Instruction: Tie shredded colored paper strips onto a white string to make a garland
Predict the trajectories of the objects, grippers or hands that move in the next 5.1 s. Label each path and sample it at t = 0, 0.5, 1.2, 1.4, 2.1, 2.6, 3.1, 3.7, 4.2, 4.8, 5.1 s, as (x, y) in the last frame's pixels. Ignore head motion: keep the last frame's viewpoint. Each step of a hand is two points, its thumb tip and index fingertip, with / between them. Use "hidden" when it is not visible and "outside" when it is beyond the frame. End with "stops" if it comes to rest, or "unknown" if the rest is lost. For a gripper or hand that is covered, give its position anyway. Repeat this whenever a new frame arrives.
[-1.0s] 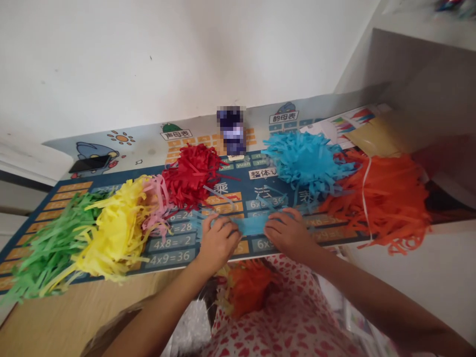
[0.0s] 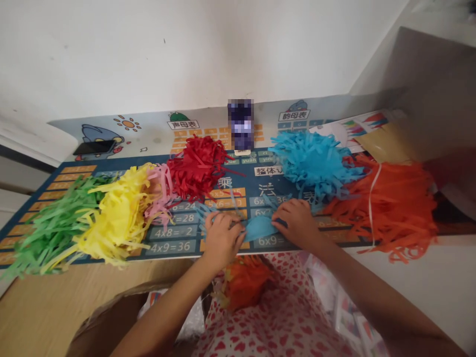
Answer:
left hand: (244, 230)/(243, 231) (242, 235)/(242, 232) (242, 234)/(241, 236) (245, 235)/(248, 225) (257, 244)/(255, 240) (245, 244)/(250, 240) (245, 244)/(248, 241) (240, 231)/(237, 237) (239, 230)/(239, 227) (252, 232)/(248, 232) (246, 234)/(248, 235)
right hand: (273, 221)/(275, 221) (266, 223)/(263, 219) (260, 222)/(266, 222) (260, 222)/(265, 222) (266, 232)/(265, 235) (274, 231)/(271, 231) (269, 237)/(262, 233) (265, 220)/(271, 224) (265, 216)/(268, 214) (262, 222)/(264, 226) (264, 226)/(261, 229)

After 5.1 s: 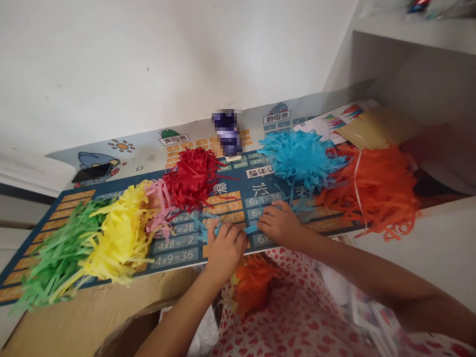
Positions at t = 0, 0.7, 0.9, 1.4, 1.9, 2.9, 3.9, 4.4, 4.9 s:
blue fringed paper strip: (251, 228) (252, 229) (252, 230) (254, 229) (251, 222) (254, 228) (274, 275) (255, 277) (246, 265)
left hand: (245, 234)/(247, 235) (235, 236)/(235, 240) (236, 235)/(235, 239) (248, 239)/(251, 235) (250, 231)/(249, 233) (238, 234)/(238, 236) (250, 264)/(259, 261) (248, 252)/(253, 254) (247, 249)/(249, 253)
right hand: (261, 224)/(259, 228) (266, 222)/(270, 223) (266, 221)/(270, 222) (262, 226)/(264, 227) (255, 226)/(258, 228) (267, 221)/(270, 221) (257, 262)/(262, 267) (250, 250)/(251, 245) (246, 244)/(248, 247)

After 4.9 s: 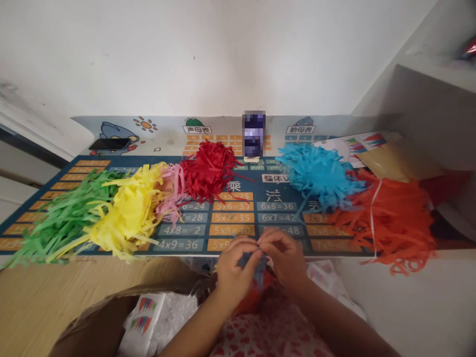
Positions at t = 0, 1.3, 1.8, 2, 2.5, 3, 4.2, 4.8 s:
blue fringed paper strip: (257, 266) (248, 270) (251, 272) (249, 258) (251, 255) (252, 254) (232, 262) (248, 274)
left hand: (260, 250)/(261, 255) (256, 243)/(260, 244) (260, 244)/(264, 246) (261, 244)/(265, 246) (259, 245)/(262, 246) (262, 247)/(264, 249) (245, 254)/(242, 257) (254, 243)/(248, 244)
right hand: (260, 245)/(262, 248) (263, 243)/(262, 241) (265, 242)/(269, 239) (266, 242)/(270, 241) (267, 241)/(268, 239) (268, 243)/(268, 241) (252, 251)/(254, 253) (256, 242)/(255, 246)

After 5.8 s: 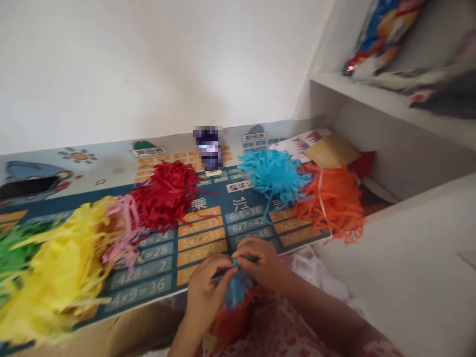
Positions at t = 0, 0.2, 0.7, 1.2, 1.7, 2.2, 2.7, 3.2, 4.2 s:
blue fringed paper strip: (237, 286) (237, 288) (237, 297) (241, 298) (246, 289) (253, 306) (229, 325) (225, 307) (233, 299)
white string: (321, 195) (321, 195) (317, 192) (282, 221) (327, 205) (262, 230) (265, 247) (266, 251) (252, 247)
left hand: (235, 267)/(235, 270) (237, 270)/(238, 270) (246, 267)/(242, 273) (245, 266)/(243, 267) (254, 263)/(248, 260) (263, 277)/(257, 277) (237, 294)/(235, 306) (220, 286)/(219, 289) (228, 273)/(219, 273)
right hand: (244, 252)/(239, 254) (304, 195)/(300, 199) (313, 200)/(308, 204) (282, 200)/(282, 203) (339, 179)/(336, 173) (257, 249)/(247, 249) (299, 191)/(305, 192) (284, 224)/(286, 228) (232, 267)/(232, 265)

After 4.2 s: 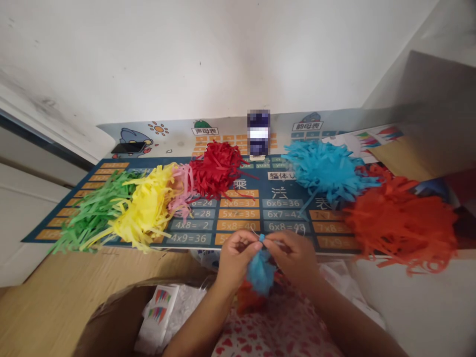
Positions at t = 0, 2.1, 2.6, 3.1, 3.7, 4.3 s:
white string: (286, 231) (375, 191) (375, 197) (375, 204) stops
left hand: (262, 244)/(253, 242) (223, 169)/(226, 167) (219, 153)/(214, 151) (212, 150)/(211, 153) (198, 148)/(198, 149) (209, 153)/(205, 162)
right hand: (266, 241)/(265, 239) (372, 117)/(379, 122) unknown

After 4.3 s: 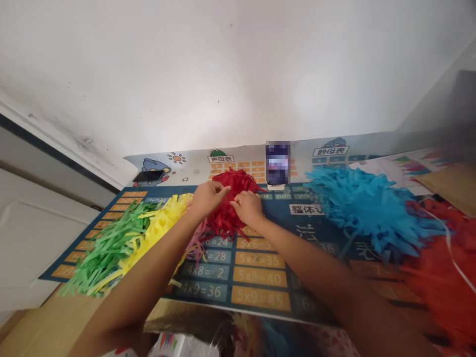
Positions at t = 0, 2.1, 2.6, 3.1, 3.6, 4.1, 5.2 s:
red fringed paper strip: (229, 194) (99, 134) (247, 244) (283, 268) (290, 265) (292, 264) (280, 263)
left hand: (227, 186)/(223, 195) (68, 121)/(102, 125) (278, 294)/(276, 294) (279, 298)/(282, 290) (281, 297)/(278, 278) (291, 283)/(295, 273) (263, 262)/(264, 264)
right hand: (231, 202)/(236, 205) (227, 193)/(233, 198) (277, 159)/(273, 168) (305, 335)/(293, 322) (341, 268)/(348, 249) (300, 284)/(294, 285) (296, 255)/(298, 259)

